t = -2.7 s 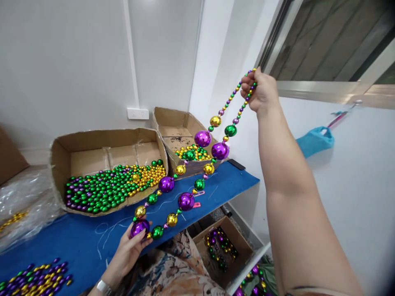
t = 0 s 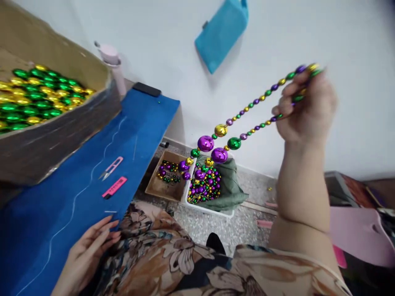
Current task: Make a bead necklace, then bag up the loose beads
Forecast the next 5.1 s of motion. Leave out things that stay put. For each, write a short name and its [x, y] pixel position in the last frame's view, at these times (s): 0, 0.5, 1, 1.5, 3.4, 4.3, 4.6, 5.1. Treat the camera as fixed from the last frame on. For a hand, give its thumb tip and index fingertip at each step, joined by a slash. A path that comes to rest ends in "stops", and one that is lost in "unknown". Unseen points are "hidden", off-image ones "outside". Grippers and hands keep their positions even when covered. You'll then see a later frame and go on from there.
purple, green and gold bead necklace: [216, 146] [210, 177] [198, 188] [198, 188] hidden hidden hidden hidden
left hand: [111, 230]/[111, 220] [113, 229]/[114, 220] [124, 238]/[126, 226] [85, 269]/[90, 257] outside outside unknown
right hand: [318, 65]/[291, 77] [225, 172]/[227, 177] [160, 183]/[157, 183] [84, 218]/[74, 214] outside [32, 265]/outside outside unknown

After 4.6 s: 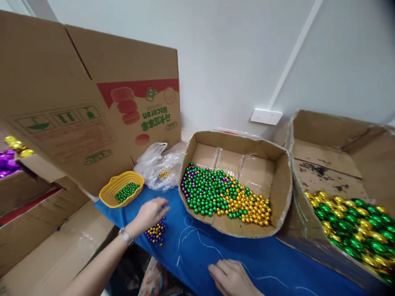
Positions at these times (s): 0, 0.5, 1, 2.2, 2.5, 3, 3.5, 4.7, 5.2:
clear crinkled plastic bag: [165, 169] [170, 162] [158, 161] [168, 168] [165, 155] [179, 120] [183, 118] [169, 111] [146, 122]
translucent white plastic bag with handles: [148, 161] [148, 161] [148, 161] [148, 161] [148, 161] [148, 161] [170, 170] [169, 170] [166, 173]
handful of small gold beads: [164, 174] [164, 174] [160, 171] [167, 183] [167, 168] [177, 138] [182, 138] [181, 129] [163, 136]
left hand: [170, 208]/[171, 208] [162, 164]/[164, 158] [141, 166]/[136, 156] [157, 194]/[158, 178] [137, 166]/[130, 158] [158, 159]/[164, 152] [166, 168]/[168, 164] [151, 144]/[148, 127] [140, 138]/[142, 139]
right hand: [215, 272]/[210, 273] [170, 192]/[171, 190] [163, 168]/[173, 156] [171, 182]/[171, 168] [176, 160]/[179, 148] [190, 129]/[194, 113] [195, 129]/[197, 112] [187, 123]/[183, 100] [165, 134]/[153, 121]

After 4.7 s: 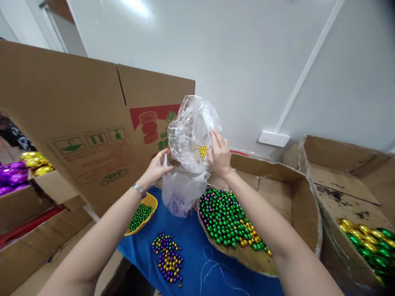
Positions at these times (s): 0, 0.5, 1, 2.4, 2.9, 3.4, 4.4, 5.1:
clear crinkled plastic bag: [194, 134] [170, 143] [163, 152] [167, 169] [160, 174] [161, 174] [182, 167] [182, 167]
translucent white plastic bag with handles: [183, 191] [176, 194] [177, 195] [173, 201] [175, 207] [177, 212] [176, 203] [177, 208]
pile of small purple and gold beads: [168, 257] [168, 257] [168, 257] [168, 257] [168, 257] [168, 257] [165, 255] [172, 271]
handful of small gold beads: [202, 151] [183, 157] [177, 163] [179, 201] [177, 209] [174, 217] [179, 214] [177, 214]
left hand: [175, 165]/[171, 148] [163, 158]/[163, 159] [153, 167]/[151, 165] [149, 180]/[144, 175] unknown
right hand: [212, 147]/[211, 127] [190, 157]/[182, 144] [191, 174]/[180, 172] [189, 202]/[178, 200] [184, 208]/[173, 206] [186, 205]/[174, 204] [163, 277]/[162, 258] [159, 254]/[161, 251]

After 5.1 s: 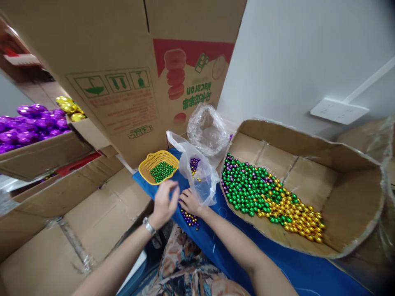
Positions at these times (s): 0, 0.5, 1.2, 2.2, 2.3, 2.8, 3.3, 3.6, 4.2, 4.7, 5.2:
pile of small purple and gold beads: [189, 216] [189, 219] [192, 213] [188, 214] [188, 214] [189, 215] [193, 212] [196, 209] [198, 214] [199, 209] [199, 209]
left hand: [175, 189]/[177, 184] [183, 222]/[185, 220] [184, 221]/[187, 219] [182, 238]/[187, 238] [182, 238]/[187, 238] [181, 240]/[187, 239] [183, 240]/[188, 239] [185, 239]/[189, 239] [185, 237]/[189, 238] [188, 235]/[191, 235] [203, 176]/[198, 175]
right hand: [178, 202]/[179, 201] [178, 207]/[181, 204] [195, 161]/[191, 166] [188, 235]/[182, 215] [187, 234]/[180, 215] [182, 223]/[180, 216] [184, 219]/[186, 217] [185, 217]/[185, 215] [195, 202]/[193, 206] [197, 159]/[195, 160] [207, 179]/[201, 177]

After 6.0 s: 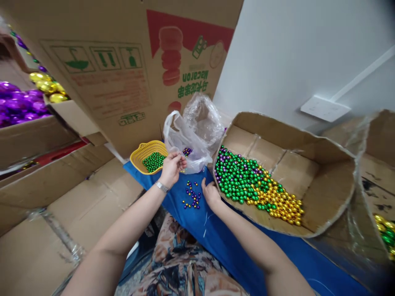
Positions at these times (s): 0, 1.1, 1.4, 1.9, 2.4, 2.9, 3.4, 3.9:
translucent white plastic bag with handles: [186, 148] [186, 148] [186, 148] [186, 148] [186, 148] [186, 148] [186, 148] [194, 162]
pile of small purple and gold beads: [192, 196] [192, 196] [192, 197] [189, 199] [189, 201] [184, 203] [182, 205] hidden
left hand: [183, 155]/[181, 154] [219, 201]/[220, 201] [205, 196]/[204, 195] [184, 186]/[190, 180] [177, 211]/[181, 207] [174, 213]/[178, 210] [178, 204]/[181, 196] [193, 145]/[190, 138]
right hand: [207, 188]/[204, 179] [228, 211]/[222, 201] [215, 207]/[208, 198] [189, 189]/[186, 181] [185, 219]/[185, 193] [180, 209]/[178, 203] [179, 211]/[183, 208] [183, 209]/[184, 206]

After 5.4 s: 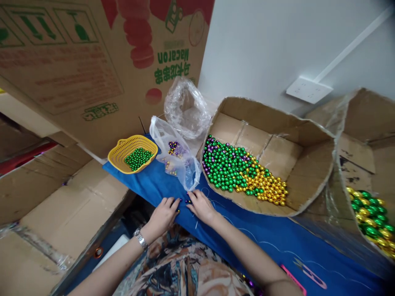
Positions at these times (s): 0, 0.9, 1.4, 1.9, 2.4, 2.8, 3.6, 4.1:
yellow basket of green beads: [133, 155] [133, 155] [133, 155] [133, 155] [133, 155] [133, 155] [132, 159] [148, 197]
pile of small purple and gold beads: [184, 202] [180, 200] [182, 201] [190, 199] [191, 179] [192, 161] [173, 148] [173, 148]
left hand: [178, 210]/[180, 200] [180, 201]/[181, 192] [181, 203]/[183, 194] [187, 201]/[186, 192] [200, 212]/[205, 200] [173, 188]/[175, 177] [128, 174]/[121, 173] [117, 217]/[110, 208]
right hand: [188, 205]/[187, 193] [183, 204]/[179, 198] [184, 203]/[180, 199] [187, 196]/[185, 194] unknown

